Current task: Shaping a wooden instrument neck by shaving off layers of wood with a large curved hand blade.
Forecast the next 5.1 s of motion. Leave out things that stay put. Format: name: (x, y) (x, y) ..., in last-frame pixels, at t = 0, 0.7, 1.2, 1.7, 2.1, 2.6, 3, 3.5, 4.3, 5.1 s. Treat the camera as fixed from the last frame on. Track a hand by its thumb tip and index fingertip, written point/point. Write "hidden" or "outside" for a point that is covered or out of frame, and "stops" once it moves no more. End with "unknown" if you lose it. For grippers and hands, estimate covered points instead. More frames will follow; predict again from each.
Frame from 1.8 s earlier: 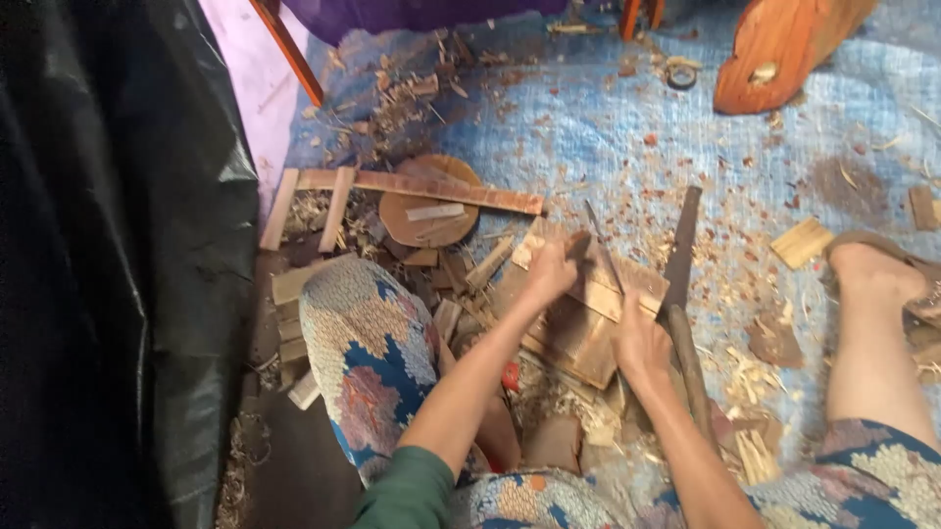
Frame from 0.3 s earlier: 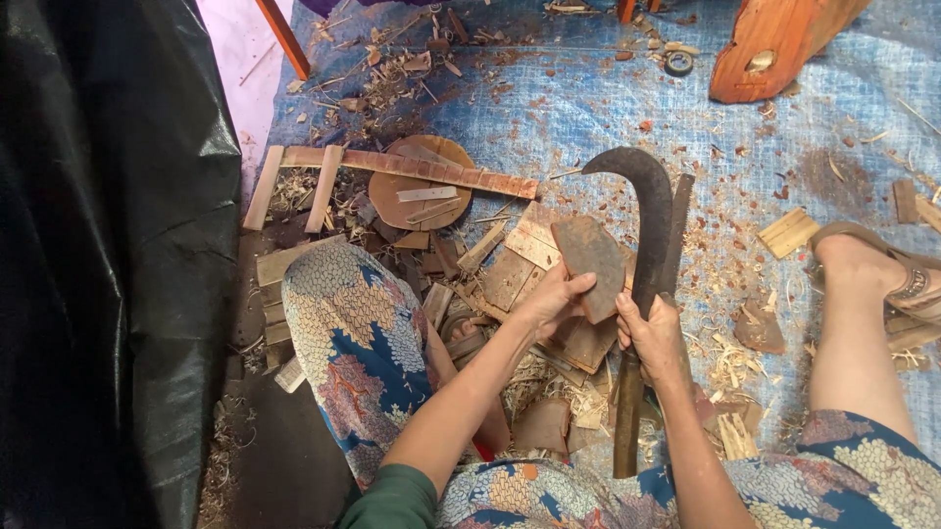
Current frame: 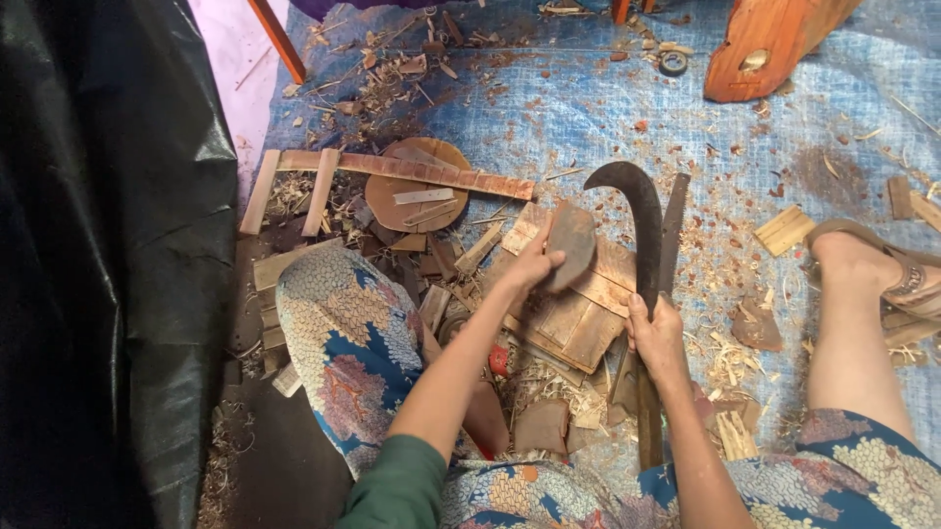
curved billhook blade: (645, 294) (665, 309) (664, 301) (652, 299) (650, 295) (654, 299) (646, 300) (701, 307) (690, 312) (643, 322)
half-round flat wood piece: (569, 247) (570, 251) (583, 240) (579, 236) (575, 236) (573, 242) (569, 238) (571, 226) (582, 227) (567, 249)
left hand: (569, 257)/(554, 212) (559, 285)/(553, 233) (562, 244)/(567, 240) (559, 240)/(552, 231) (551, 239)/(546, 228) (550, 246)/(542, 236) (548, 249)/(543, 242) (562, 231)/(552, 221) (570, 235)/(568, 210) (550, 264)/(547, 255)
right hand: (637, 295)/(625, 309) (658, 305)/(648, 312) (660, 308)/(653, 306) (647, 301)/(644, 307) (641, 303)/(641, 301) (648, 309)/(656, 312) (643, 308)/(646, 308) (686, 308)/(690, 318) (687, 309)/(666, 327) (643, 327)/(645, 332)

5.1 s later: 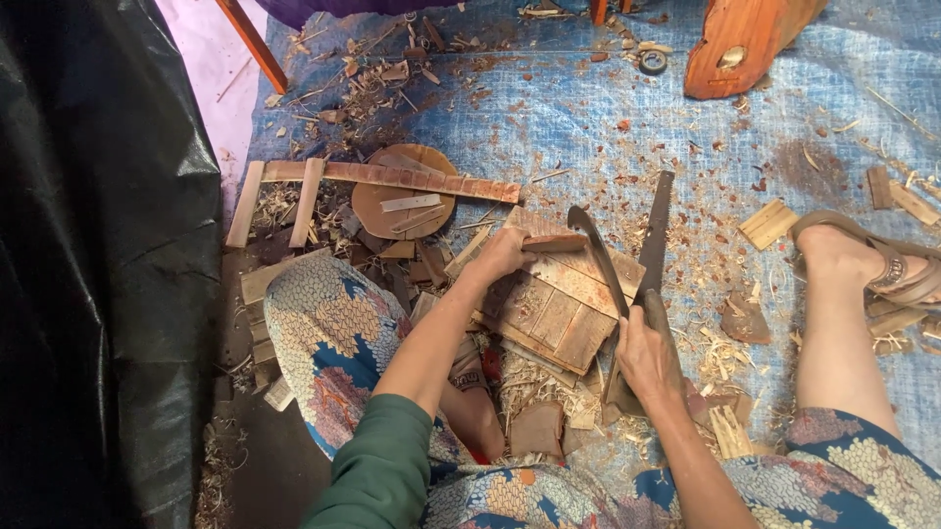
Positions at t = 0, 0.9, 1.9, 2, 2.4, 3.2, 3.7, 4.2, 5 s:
curved billhook blade: (625, 316) (638, 301) (635, 301) (632, 298) (624, 294) (634, 285) (629, 296) (632, 293) (637, 289)
half-round flat wood piece: (550, 244) (558, 244) (569, 260) (572, 265) (575, 264) (577, 265) (578, 261) (572, 258) (569, 243)
left hand: (534, 260)/(530, 251) (532, 255)/(534, 245) (560, 292)/(557, 286) (570, 300)/(565, 292) (574, 297)/(569, 292) (574, 295)/(570, 293) (575, 295)/(571, 290) (568, 289)/(565, 282) (553, 269)/(546, 262)
right hand: (626, 321)/(627, 326) (634, 303)/(635, 306) (629, 309)/(631, 316) (626, 305)/(630, 312) (622, 300)/(622, 305) (625, 296)/(634, 302) (619, 307)/(624, 305) (627, 305)/(635, 306) (634, 304)/(637, 303)

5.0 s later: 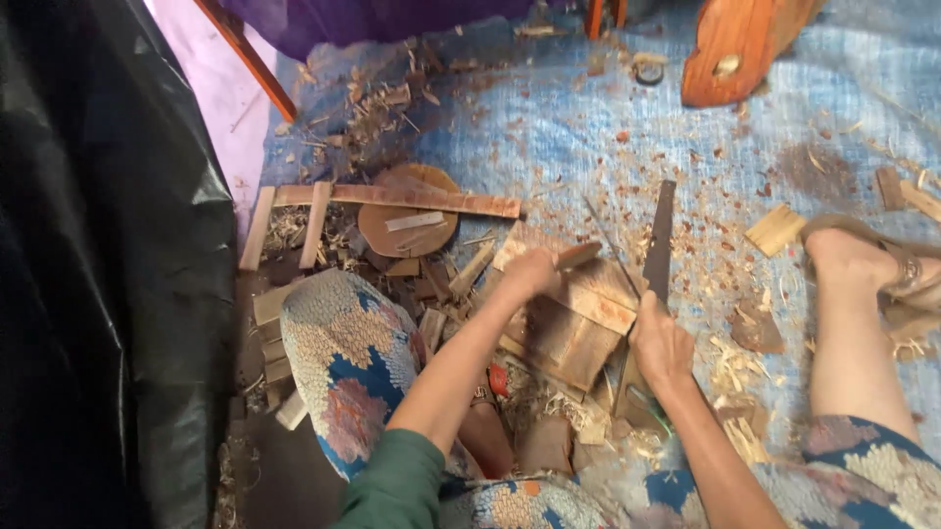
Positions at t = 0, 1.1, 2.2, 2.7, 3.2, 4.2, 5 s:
curved billhook blade: (641, 301) (650, 311) (728, 354) (727, 368) stops
half-round flat wood piece: (573, 257) (566, 262) (546, 233) (531, 243) (506, 252) (515, 259) (514, 256)
thick round wooden stick: hidden hidden (676, 373) (676, 373) (676, 373) (676, 373) (725, 373)
left hand: (558, 283)/(551, 276) (541, 275)/(535, 274) (539, 264)/(551, 261) (534, 266)/(531, 248) (512, 269)/(515, 237) (478, 245)/(532, 250) (477, 243)/(521, 239)
right hand: (639, 316)/(642, 315) (652, 333)/(656, 324) (727, 346)/(735, 353) (725, 371)/(742, 371) (743, 357)/(760, 341) (688, 335)/(698, 337) (702, 342)/(704, 350)

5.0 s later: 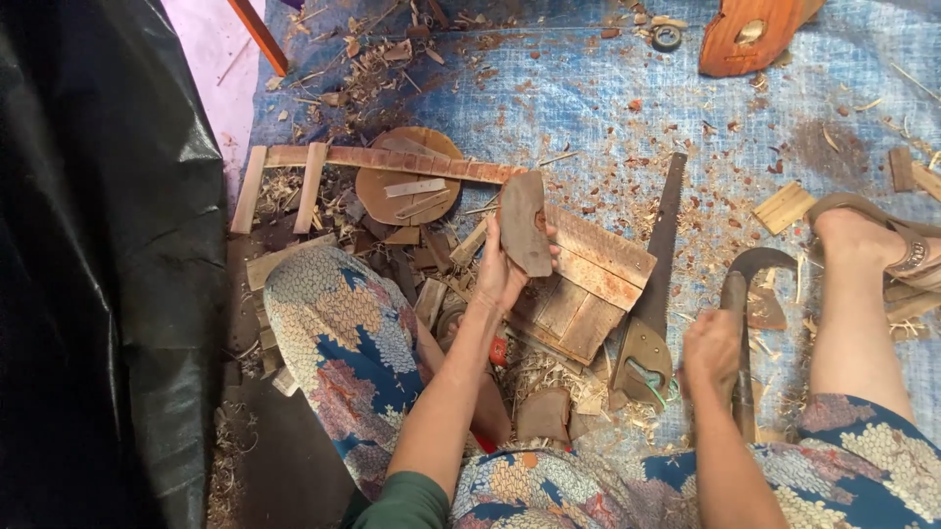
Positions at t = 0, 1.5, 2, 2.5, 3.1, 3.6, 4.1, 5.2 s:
half-round flat wood piece: (525, 223) (503, 248) stops
hand saw: (656, 279) (633, 253) (631, 250) (636, 254) (671, 225) (608, 196) (628, 205) (641, 227)
thick round wooden stick: (728, 345) (708, 329) stops
long reddish notched wood strip: (428, 163) (428, 163) (428, 163) (428, 163) (428, 163) (391, 144) (428, 154) (506, 197)
left hand: (487, 209)/(534, 205) (384, 258)/(373, 257) (333, 224)/(336, 228) (388, 244)/(388, 241) (408, 212)/(412, 195) (442, 172)/(453, 142) (490, 153)/(508, 125) (583, 217)/(585, 207)
right hand: (706, 314)/(707, 322) (611, 349)/(638, 351) (606, 366)/(630, 365) (639, 297)/(644, 307) (713, 280)/(718, 278) (636, 311)/(636, 315) (642, 312)/(647, 313) (624, 316)/(628, 333)

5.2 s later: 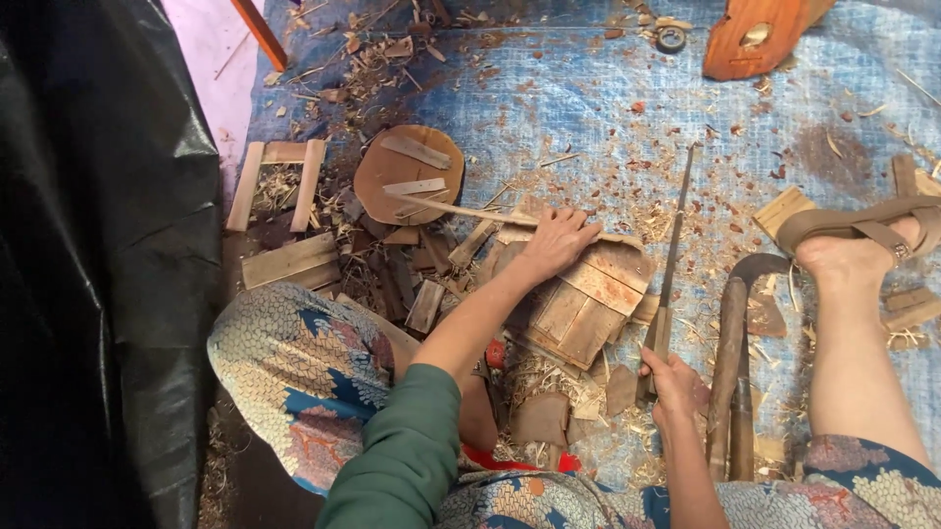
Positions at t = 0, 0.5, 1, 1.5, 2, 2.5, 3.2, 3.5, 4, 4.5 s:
hand saw: (669, 279) (656, 276) (651, 274) (652, 276) (669, 275) (665, 271) (663, 271) (670, 273) (673, 255) (685, 273)
long reddish notched wood strip: (515, 220) (509, 225) (516, 223) (519, 225) (517, 231) (524, 229) (520, 229) (518, 232) (517, 230) (486, 228)
left hand: (596, 238)/(600, 226) (599, 242)/(590, 232) (606, 245)/(598, 234) (606, 267)/(600, 240) (612, 258)/(609, 232) (619, 260)/(620, 232) (617, 257)/(619, 231) (615, 256)/(617, 234) (611, 253)/(615, 228) (573, 221)/(575, 198)
right hand: (634, 345)/(636, 362) (622, 349)/(628, 360) (598, 360)/(608, 354) (600, 360)/(608, 355) (650, 336)/(646, 352) (636, 341)/(642, 354) (632, 336)/(636, 349) (652, 334)/(649, 348) (653, 356)/(651, 363) (665, 349)/(658, 370)

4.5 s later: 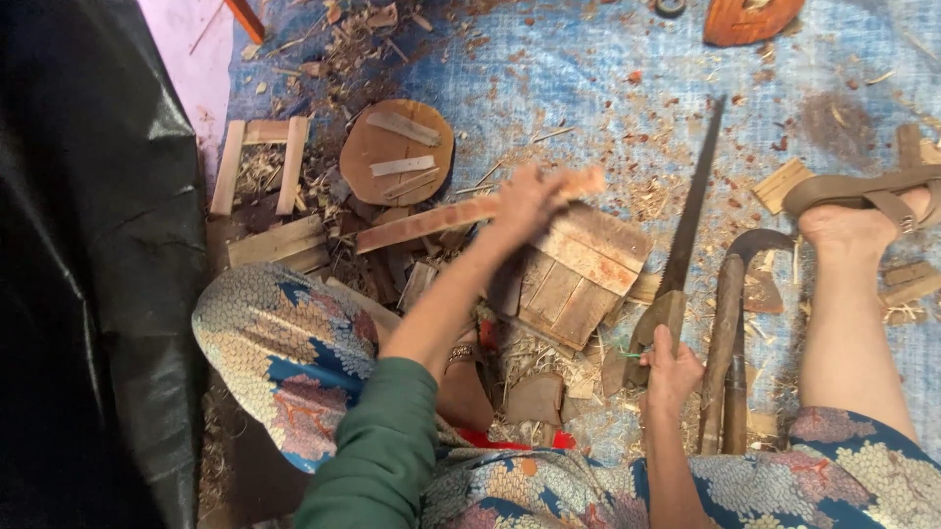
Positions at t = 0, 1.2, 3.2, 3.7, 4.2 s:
hand saw: (681, 250) (661, 248) hidden hidden (674, 225)
long reddish notched wood strip: (479, 209) (419, 213) stops
U-shaped pale wooden frame: (365, 303) (365, 303) (324, 323) (291, 304) (293, 304)
left hand: (568, 199)/(570, 175) (419, 251)/(407, 249) (349, 314)/(334, 285) (304, 308)/(291, 279) (312, 327)/(283, 319)
right hand: (660, 327)/(653, 348) (622, 315)/(620, 326) unknown

